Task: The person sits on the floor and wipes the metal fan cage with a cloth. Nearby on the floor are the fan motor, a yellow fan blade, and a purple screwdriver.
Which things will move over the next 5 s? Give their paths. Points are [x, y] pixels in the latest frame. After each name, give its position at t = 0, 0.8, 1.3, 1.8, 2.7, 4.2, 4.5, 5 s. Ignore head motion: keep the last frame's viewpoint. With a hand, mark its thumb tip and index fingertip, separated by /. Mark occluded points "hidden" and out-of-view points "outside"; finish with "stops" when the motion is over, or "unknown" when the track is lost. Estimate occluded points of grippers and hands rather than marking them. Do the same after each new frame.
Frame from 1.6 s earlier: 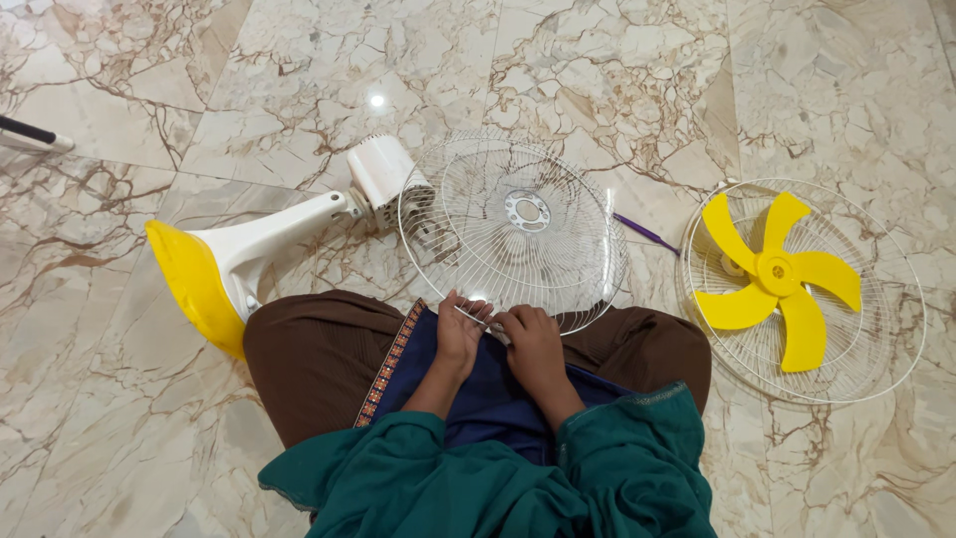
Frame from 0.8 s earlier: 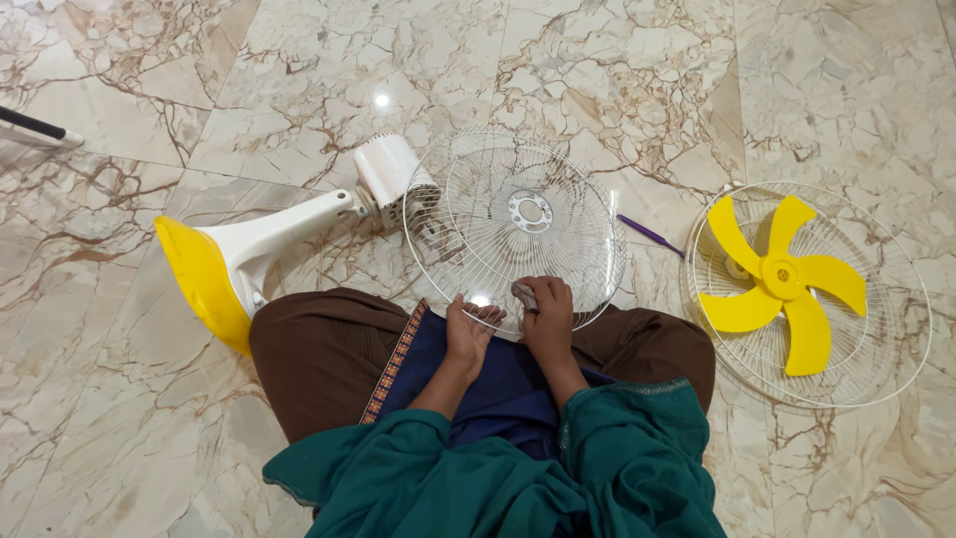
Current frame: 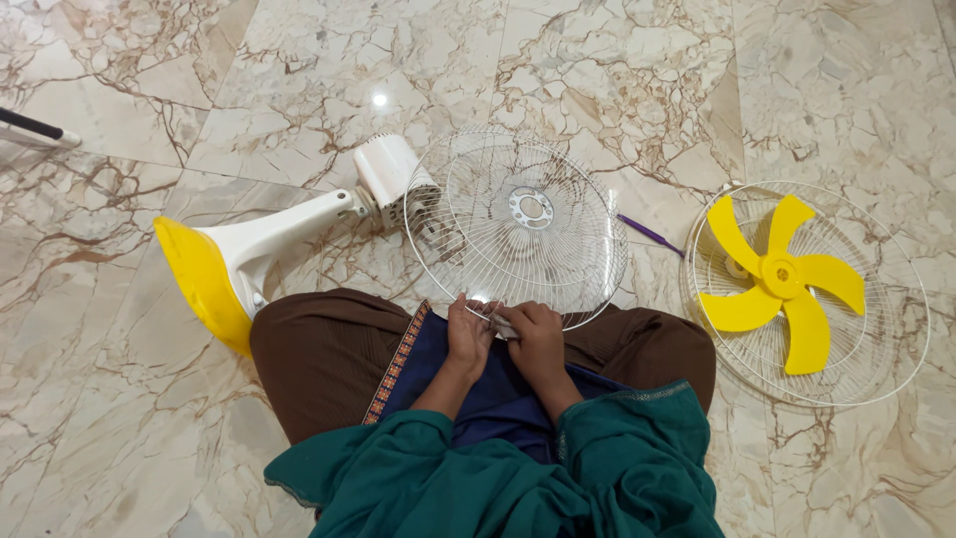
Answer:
small gray cloth: [503, 324] [517, 289] [498, 323] [490, 331] [486, 313] [482, 322] [503, 314] [501, 318]
right hand: [512, 331]/[500, 309] [523, 299]/[515, 275] [504, 327]/[494, 305] [496, 336]/[484, 315] [497, 322]/[491, 297] [488, 335]/[479, 307] [505, 314]/[504, 300] [499, 315]/[495, 305]

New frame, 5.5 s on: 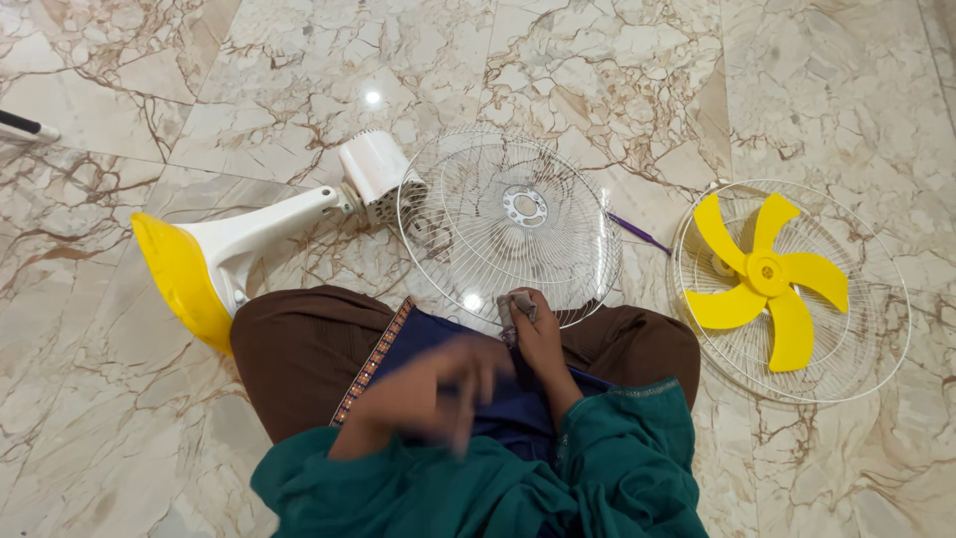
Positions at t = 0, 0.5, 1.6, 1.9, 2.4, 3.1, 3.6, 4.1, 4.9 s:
white wire fan cage with center hole: [509, 232] [514, 233] [544, 235] [522, 230] [512, 230] stops
small gray cloth: [517, 311] [511, 315] [529, 322] [510, 318] [505, 315] [517, 310] [495, 321] [484, 312] [513, 283]
left hand: [466, 424]/[483, 387] outside/[509, 537] outside [604, 522]/[626, 526] [564, 536]/[583, 536] [454, 293]/[451, 291] [469, 293]/[475, 292] [465, 290]/[475, 294] [464, 293]/[471, 301]
right hand: [514, 304]/[511, 294] [510, 310]/[507, 302] [528, 315]/[524, 306] [510, 314]/[506, 305] [503, 308]/[499, 301] [515, 304]/[510, 296] [503, 328]/[498, 308] [497, 321]/[488, 300] [518, 288]/[514, 269]

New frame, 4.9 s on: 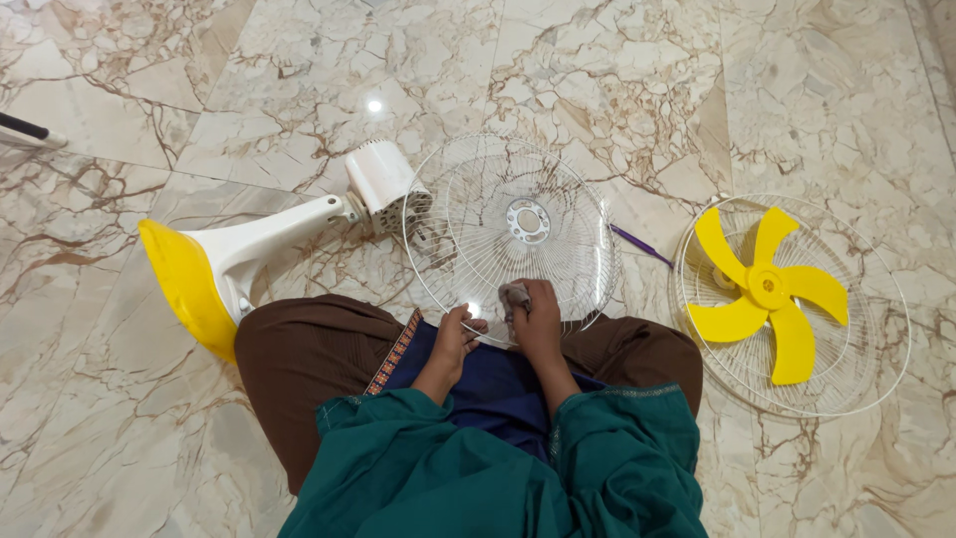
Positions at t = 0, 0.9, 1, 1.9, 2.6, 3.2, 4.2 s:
small gray cloth: [514, 297] [495, 333] [494, 334] [478, 343] [474, 337] [479, 327] [485, 331]
right hand: [518, 302]/[515, 284] [503, 338]/[493, 316] [501, 340]/[492, 320] [485, 346]/[480, 330] [479, 346]/[474, 325] [492, 336]/[485, 313] [497, 339]/[491, 318]

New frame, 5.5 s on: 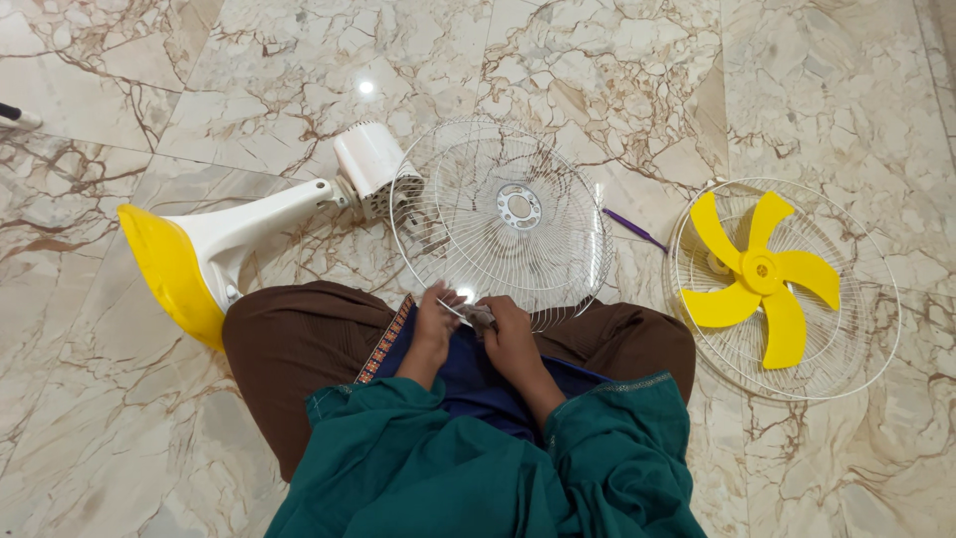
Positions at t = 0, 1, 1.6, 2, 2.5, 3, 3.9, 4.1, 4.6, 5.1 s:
small gray cloth: [478, 315] [474, 318] [490, 306] [509, 286] [474, 316] [457, 335] [487, 294] [496, 284] [462, 312] [454, 324]
right hand: [487, 323]/[479, 303] [484, 328]/[475, 308] [502, 313]/[493, 293] [513, 295]/[509, 271] [484, 321]/[475, 295] [466, 336]/[452, 317] [494, 301]/[488, 280] [502, 290]/[497, 269] [473, 318]/[464, 296] [461, 333]/[449, 318]

